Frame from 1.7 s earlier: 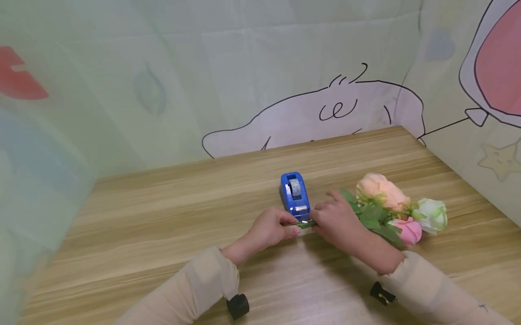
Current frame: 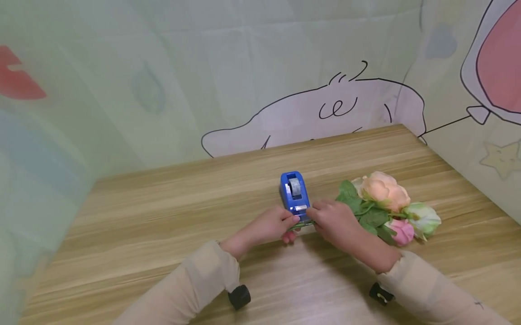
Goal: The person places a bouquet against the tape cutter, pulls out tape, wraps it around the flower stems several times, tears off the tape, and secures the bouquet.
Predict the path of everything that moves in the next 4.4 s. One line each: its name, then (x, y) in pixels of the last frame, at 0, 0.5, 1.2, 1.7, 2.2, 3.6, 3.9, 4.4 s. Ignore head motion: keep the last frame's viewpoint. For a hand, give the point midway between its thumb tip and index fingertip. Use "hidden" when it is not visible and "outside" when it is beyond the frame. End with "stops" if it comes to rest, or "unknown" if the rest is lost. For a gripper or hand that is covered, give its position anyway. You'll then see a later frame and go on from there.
bouquet of artificial roses: (380, 209) (380, 209) (380, 208) (381, 209) (381, 204) (377, 200) stops

